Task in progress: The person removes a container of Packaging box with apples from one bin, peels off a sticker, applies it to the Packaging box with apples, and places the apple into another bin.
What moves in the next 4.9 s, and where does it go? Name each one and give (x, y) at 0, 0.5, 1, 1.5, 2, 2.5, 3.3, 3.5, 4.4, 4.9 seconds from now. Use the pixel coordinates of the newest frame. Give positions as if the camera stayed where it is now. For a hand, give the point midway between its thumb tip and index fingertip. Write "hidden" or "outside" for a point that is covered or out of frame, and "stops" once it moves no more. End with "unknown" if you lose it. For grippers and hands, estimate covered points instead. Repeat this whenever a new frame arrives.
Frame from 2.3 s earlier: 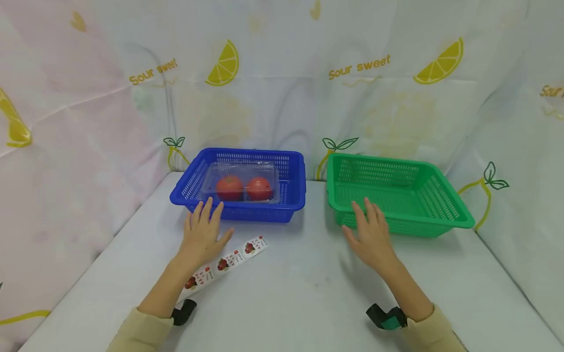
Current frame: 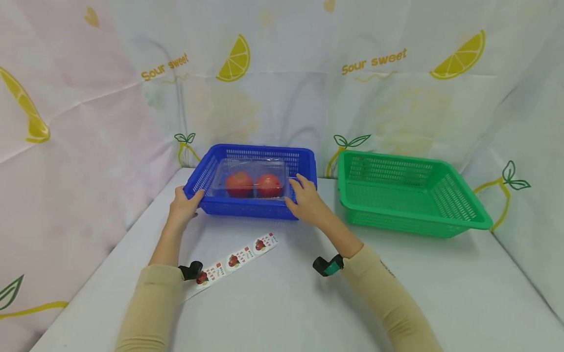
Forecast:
clear plastic box with two apples: (251, 182) (249, 181) (250, 181) (251, 179) (250, 178) (247, 175) (249, 169) (250, 165) (269, 173) (275, 178)
left hand: (188, 188) (189, 189) (189, 192) (190, 192) (191, 191) (191, 192) (190, 178) (198, 168) (217, 169) (219, 173)
right hand: (282, 189) (279, 182) (279, 183) (280, 178) (280, 176) (280, 173) (281, 163) (284, 159) (304, 160) (316, 169)

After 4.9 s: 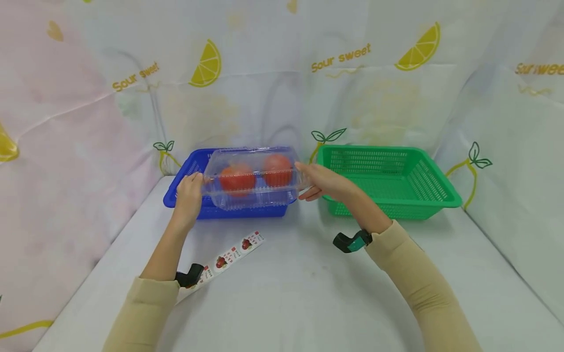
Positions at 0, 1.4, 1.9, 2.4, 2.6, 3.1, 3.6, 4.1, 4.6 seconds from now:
clear plastic box with two apples: (253, 177) (291, 206) (299, 226) (302, 237) (305, 239) (308, 246) (302, 246) stops
left hand: (197, 177) (231, 213) (240, 231) (245, 242) (249, 244) (254, 253) (250, 249) (251, 255) (250, 259)
right hand: (293, 165) (346, 219) (354, 242) (357, 257) (359, 258) (359, 263) (352, 268) (352, 269) (351, 262)

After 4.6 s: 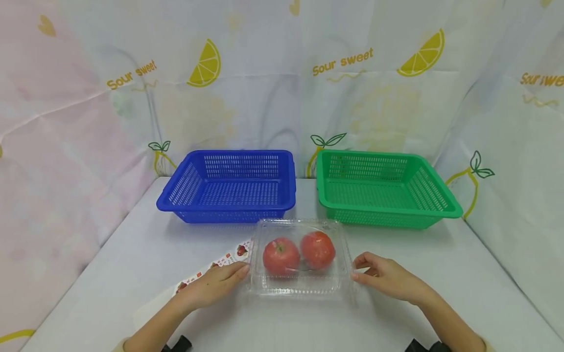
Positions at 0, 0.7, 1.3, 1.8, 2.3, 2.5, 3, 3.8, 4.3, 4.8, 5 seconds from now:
white sticker backing strip: (188, 282) (188, 282) (188, 282) (188, 282) (182, 300) (187, 298) (214, 310) (217, 305) (248, 290) (268, 257) (268, 256)
fruit label sticker: (186, 285) (186, 285) (186, 285) (186, 285) (191, 294) (195, 291) (221, 302) (229, 308) (255, 290) hidden hidden
left hand: (245, 267) (240, 268) (194, 272) (169, 298) (169, 306) (175, 313) (199, 332) (220, 328) (238, 302) (254, 272) (255, 270)
right hand: (349, 272) (352, 245) (322, 251) (285, 279) (254, 308) (245, 322) (234, 334) (235, 325) (242, 297) (253, 261) (254, 259)

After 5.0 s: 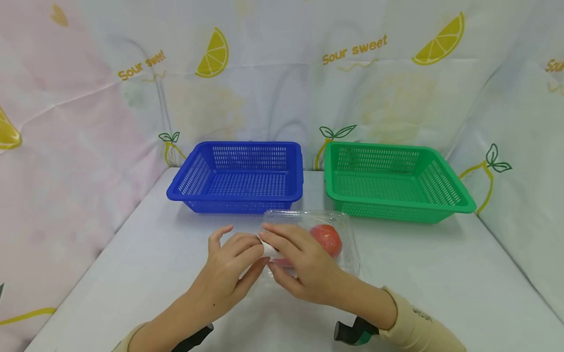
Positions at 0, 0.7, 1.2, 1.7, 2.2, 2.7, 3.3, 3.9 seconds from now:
white sticker backing strip: (270, 250) (266, 256) (268, 258) (267, 257) (268, 254) (269, 253) (270, 252) (261, 242)
right hand: (259, 251) (259, 252) (259, 255) (261, 253) (262, 253) (264, 250) (282, 246) (288, 239)

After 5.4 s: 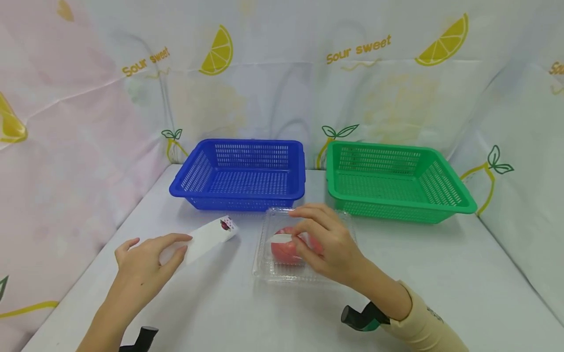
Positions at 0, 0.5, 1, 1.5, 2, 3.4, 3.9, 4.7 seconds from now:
white sticker backing strip: (199, 243) (179, 265) (175, 276) (177, 276) (179, 267) stops
fruit label sticker: (281, 239) (280, 241) (281, 242) (282, 241) (282, 239) (286, 239) (288, 237) (292, 232)
left hand: (181, 245) (162, 270) (152, 288) (155, 286) (158, 283) (169, 273) (187, 268) (264, 259)
right hand: (289, 237) (287, 239) (287, 240) (288, 239) (290, 237) (295, 238) (298, 236) (302, 232)

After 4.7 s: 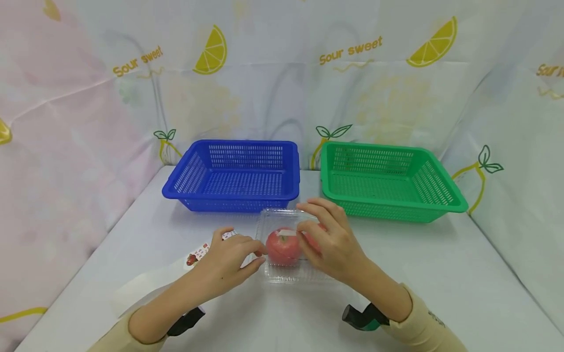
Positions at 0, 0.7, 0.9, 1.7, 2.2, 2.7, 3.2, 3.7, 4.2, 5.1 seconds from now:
left hand: (259, 260) (279, 237) (281, 234) (278, 235) (271, 235) (271, 233) (275, 229) (281, 228) (287, 230) (288, 224)
right hand: (297, 232) (295, 230) (294, 231) (283, 240) (298, 224) (300, 224) (302, 228) (304, 231) (306, 234) (309, 235)

